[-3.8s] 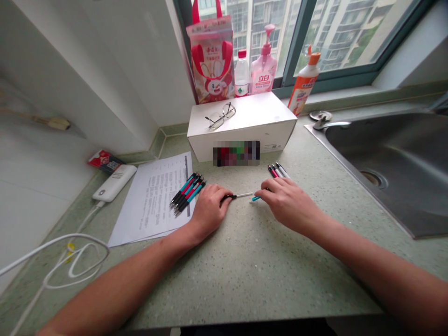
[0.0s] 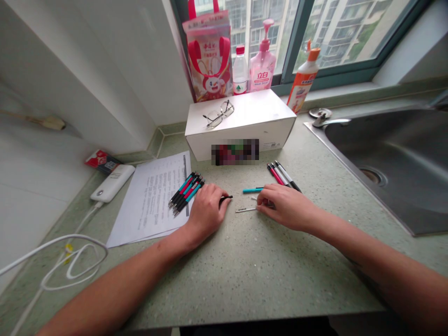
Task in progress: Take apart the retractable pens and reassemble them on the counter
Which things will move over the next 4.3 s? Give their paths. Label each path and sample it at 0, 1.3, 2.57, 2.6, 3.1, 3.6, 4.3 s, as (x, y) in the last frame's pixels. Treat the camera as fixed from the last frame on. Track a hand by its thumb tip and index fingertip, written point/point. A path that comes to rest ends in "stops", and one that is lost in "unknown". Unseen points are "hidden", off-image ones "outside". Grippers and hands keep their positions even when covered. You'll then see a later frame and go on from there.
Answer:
black pen grip section: (227, 197) (245, 202) (247, 204) (250, 202) (251, 223) (251, 212) (250, 205)
left hand: (228, 199)/(226, 199) (236, 203)/(236, 202) (235, 203)/(235, 205) (234, 203)/(235, 204) (231, 203)/(233, 204) (234, 203)/(234, 200) (242, 210)/(242, 206)
right hand: (259, 206)/(261, 207) (251, 199)/(254, 211) (249, 204)/(246, 205) (250, 204)/(247, 204) (252, 227)/(245, 221) (251, 216)/(249, 213) (248, 206)/(249, 206)

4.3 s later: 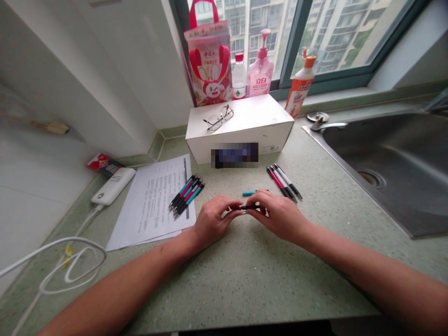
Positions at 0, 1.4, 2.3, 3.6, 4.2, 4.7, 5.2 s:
black pen grip section: (250, 207) (245, 208) (244, 208) (246, 208) (233, 199) (238, 202) (232, 198)
left hand: (242, 212)/(241, 208) (241, 213)/(240, 209) (240, 212)/(240, 208) (240, 212)/(240, 207) (229, 200)/(227, 199) (241, 213)/(242, 211) (240, 207)/(242, 203)
right hand: (248, 208)/(249, 208) (247, 211)/(248, 210) (248, 208)/(247, 212) (247, 212)/(247, 209) (255, 213)/(254, 213) (262, 211)/(264, 214) (265, 208)/(266, 212)

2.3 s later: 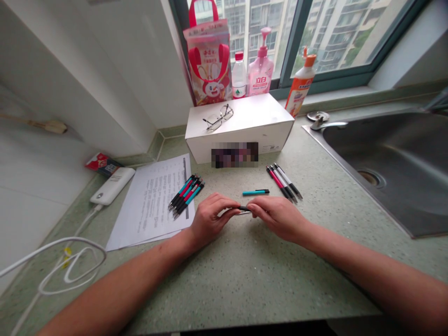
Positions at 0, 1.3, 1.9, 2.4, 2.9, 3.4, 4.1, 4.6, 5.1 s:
black pen grip section: (244, 208) (246, 208) (233, 199) (238, 202) (232, 198) (232, 198) hidden hidden hidden
thin white ink refill: (245, 213) (245, 213) (246, 214) (250, 213) (251, 209) (252, 206) (248, 207) (248, 209) (245, 208)
left hand: (240, 212)/(240, 208) (240, 211)/(240, 207) (229, 199)/(227, 199) (241, 213)/(242, 211) (240, 207)/(242, 203) (240, 207)/(241, 205) (239, 205)/(238, 206) (242, 210)/(242, 207) (241, 206)/(242, 202)
right hand: (248, 208)/(247, 212) (247, 212)/(247, 208) (255, 212)/(254, 212) (262, 210)/(263, 214) (264, 208)/(266, 212) (265, 205)/(267, 209) (261, 204)/(264, 209) (254, 202)/(255, 202) (249, 200)/(249, 199)

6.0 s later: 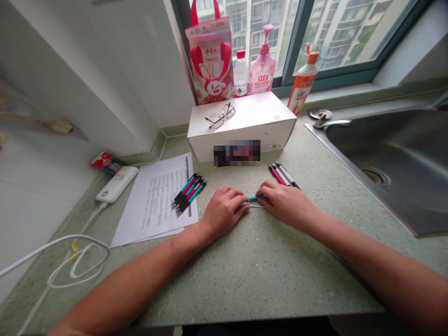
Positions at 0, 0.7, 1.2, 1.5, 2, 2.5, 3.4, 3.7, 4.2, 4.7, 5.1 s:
teal pen barrel with black clip: (256, 198) (254, 201) (255, 201) (253, 201) (260, 187) (265, 182) (266, 184) (266, 185) (259, 190) (256, 195) (253, 199)
black pen grip section: hidden hidden (235, 201) (233, 200) hidden hidden hidden (232, 200) (225, 189) (231, 195) (237, 202)
thin white ink refill: (254, 206) (252, 206) (251, 206) (250, 205) (250, 205) (251, 198) (237, 192) (250, 178) (243, 188) (243, 195) hidden
left hand: (249, 207)/(248, 202) (247, 206)/(244, 204) (245, 203)/(242, 202) (247, 202)/(241, 201) (245, 207)/(243, 202) (237, 198)/(236, 200) (237, 198)/(235, 186) (237, 202)/(235, 197) (228, 192)/(229, 189) (235, 198)/(238, 196) (242, 205)/(244, 201)
right hand: (259, 197)/(259, 198) (257, 201)/(257, 202) (257, 200)/(256, 202) (254, 202)/(253, 201) (261, 194)/(258, 190) (265, 186)/(262, 183) (263, 198)/(243, 191) (269, 189)/(257, 180) (270, 196)/(253, 189) (268, 199)/(248, 194) (254, 202)/(247, 200)

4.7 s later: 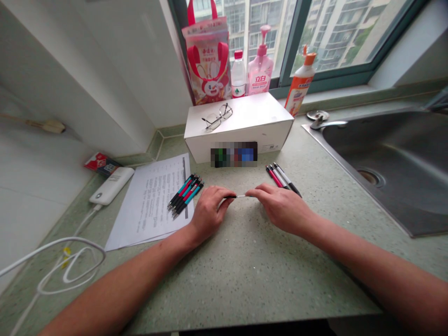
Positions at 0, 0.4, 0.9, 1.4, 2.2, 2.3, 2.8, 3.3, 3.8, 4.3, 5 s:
teal pen barrel with black clip: (253, 197) (250, 201) (250, 201) (247, 202) (251, 203) (251, 205) (251, 203) (251, 203) (249, 198) (248, 204) (244, 211)
black pen grip section: (229, 197) (234, 204) (233, 203) (233, 203) (233, 205) (232, 206) (233, 206) (233, 206) (228, 202) (231, 210) (234, 210)
left hand: (233, 199)/(235, 198) (239, 207)/(241, 203) (239, 206)/(240, 203) (238, 206)/(240, 203) (240, 209)/(240, 206) (238, 207)/(239, 204) (240, 209)/(240, 205) (240, 209)/(239, 205) (236, 204)/(236, 201) (242, 218)/(237, 209) (238, 215)/(240, 207)
right hand: (266, 201)/(246, 196) (252, 203)/(245, 202) (251, 204)/(248, 202) (250, 204)/(248, 203) (251, 204)/(248, 203) (250, 206)/(247, 205) (249, 206)/(248, 204) (249, 207)/(247, 204) (251, 201)/(250, 194) (249, 206)/(246, 205) (244, 214)/(241, 213)

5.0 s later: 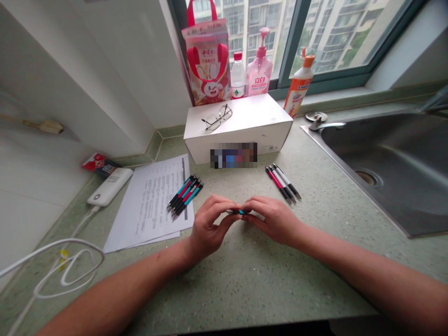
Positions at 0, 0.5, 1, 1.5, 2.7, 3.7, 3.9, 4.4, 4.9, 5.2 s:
teal pen barrel with black clip: (244, 212) (245, 210) (244, 215) (246, 213) (250, 203) (250, 202) (248, 199) (246, 204) (247, 203) (245, 207)
black pen grip section: (234, 211) (233, 208) (231, 211) (235, 215) (227, 206) (228, 207) (225, 205) (227, 207) stops
left hand: (238, 216)/(240, 208) (237, 215)/(237, 208) (241, 218)/(234, 211) (243, 219)/(241, 214) (238, 209)/(235, 206) (239, 209)/(235, 205) (237, 207)/(234, 204) (238, 210)/(235, 206) (239, 209)/(236, 205) (240, 213)/(237, 209)
right hand: (244, 215)/(241, 214) (244, 215)/(241, 212) (244, 217)/(240, 214) (245, 216)/(240, 213) (245, 212)/(248, 193) (249, 205)/(248, 197) (251, 201)/(251, 196) (249, 202)/(250, 208) (246, 208)/(248, 203) (246, 207)/(249, 209)

